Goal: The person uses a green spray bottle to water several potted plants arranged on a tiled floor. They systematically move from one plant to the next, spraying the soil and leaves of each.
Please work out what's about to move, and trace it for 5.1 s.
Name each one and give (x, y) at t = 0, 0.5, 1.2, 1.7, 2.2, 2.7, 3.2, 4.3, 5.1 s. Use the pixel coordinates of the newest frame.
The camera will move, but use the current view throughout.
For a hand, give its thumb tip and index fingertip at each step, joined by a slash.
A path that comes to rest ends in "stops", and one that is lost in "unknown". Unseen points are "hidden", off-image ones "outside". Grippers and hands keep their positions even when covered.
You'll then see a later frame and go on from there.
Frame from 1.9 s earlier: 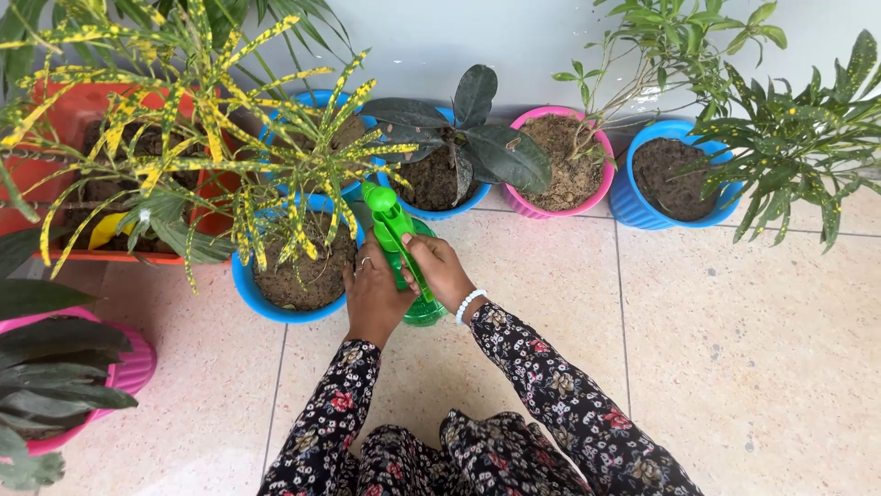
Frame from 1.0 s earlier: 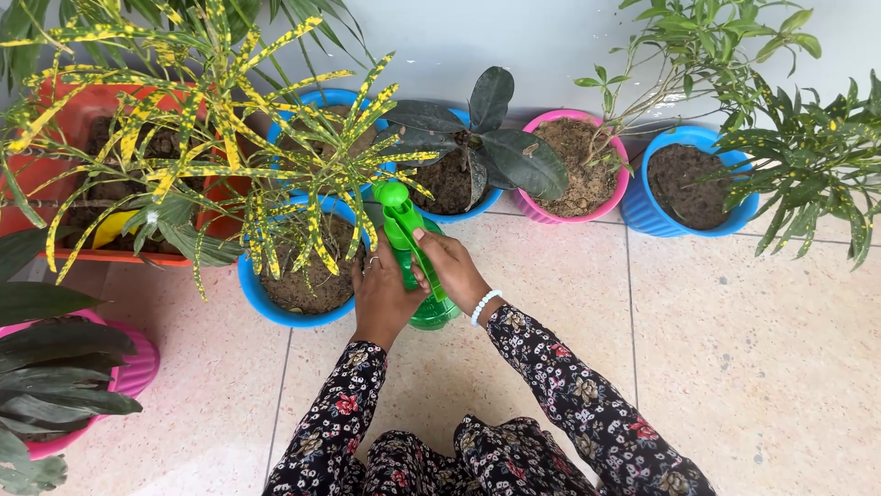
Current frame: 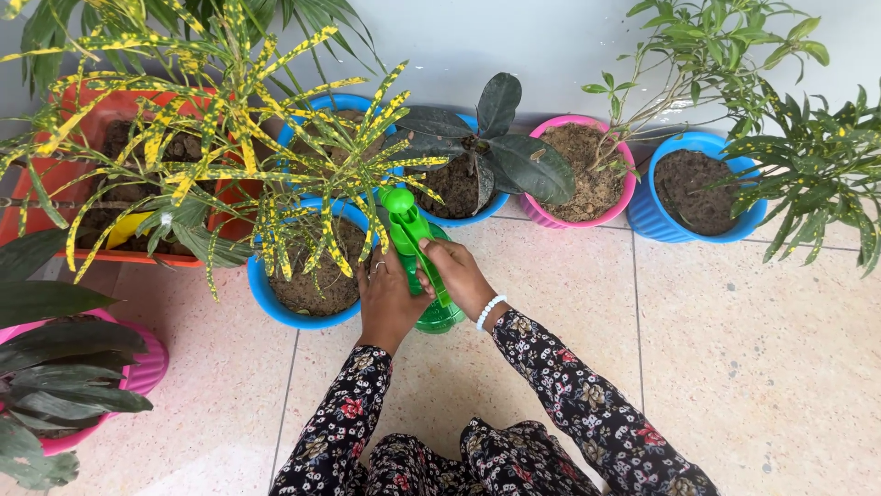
green spray bottle: (421, 265) (435, 273) (470, 268) (468, 270) stops
left hand: (434, 296)/(390, 238) (439, 300)/(406, 234) (459, 255)/(462, 290) (475, 245)/(467, 285) (465, 239)/(456, 279) (459, 239)/(455, 255) (462, 254)/(468, 263) (466, 261)/(467, 267) (466, 264)/(463, 273)
right hand: (424, 240)/(419, 264) (448, 245)/(429, 275) (480, 254)/(456, 266) (474, 264)/(455, 274) (471, 242)/(442, 253) (445, 257)/(431, 257) (452, 261)/(441, 259) (453, 269)/(445, 268) (451, 275)/(443, 271)

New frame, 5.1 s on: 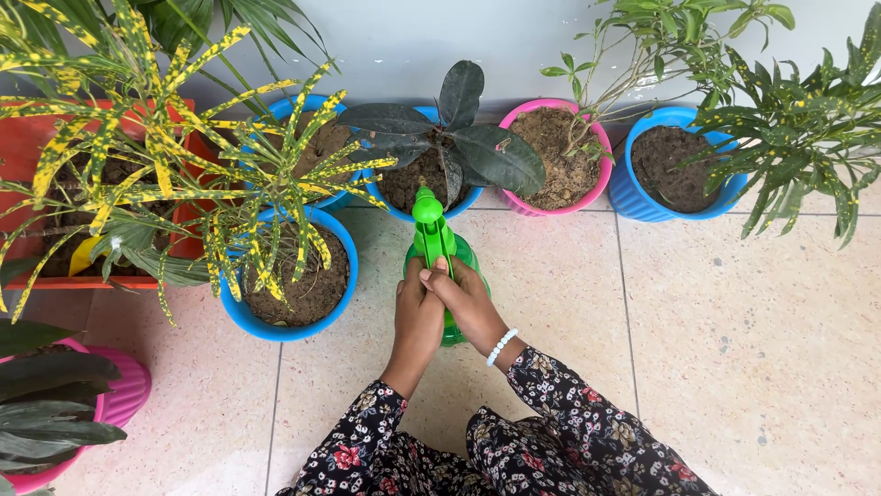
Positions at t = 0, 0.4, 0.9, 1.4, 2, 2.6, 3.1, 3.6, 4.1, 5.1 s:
green spray bottle: (438, 269) (438, 268) (446, 266) (445, 262) (519, 269) (549, 263) stops
left hand: (442, 261)/(440, 270) (444, 262)/(442, 273) (451, 260)/(448, 261) (453, 254)/(450, 267) (525, 271)/(517, 265) (564, 260)/(561, 269) (549, 248)/(554, 271) (558, 268)/(554, 272) (554, 257)/(550, 279) (558, 269)/(544, 273)
right hand: (427, 273)/(420, 270) (427, 271)/(422, 274) (439, 264)/(430, 268) (443, 263)/(432, 268) (523, 269)/(509, 277) (570, 274)/(545, 262) (521, 288)/(526, 272) (526, 285)/(525, 274) stops

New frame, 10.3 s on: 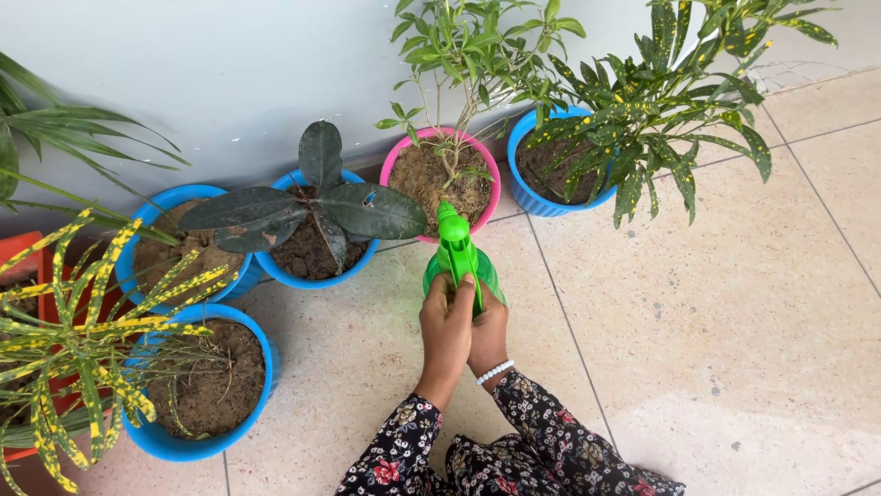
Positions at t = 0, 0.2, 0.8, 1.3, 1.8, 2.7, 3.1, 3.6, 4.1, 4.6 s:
green spray bottle: (461, 269) (462, 268) (478, 264) (557, 254) stops
left hand: (468, 276)/(471, 288) (470, 275)/(471, 291) (499, 267)/(498, 284) (593, 239)/(577, 249) (585, 239)/(571, 243) (575, 243)/(564, 246) (580, 235)/(567, 248) stops
right hand: (448, 298)/(456, 284) (448, 300)/(456, 284) (467, 298)/(474, 285) (541, 267)/(554, 255) (546, 261)/(553, 254) (540, 259)/(548, 253) stops

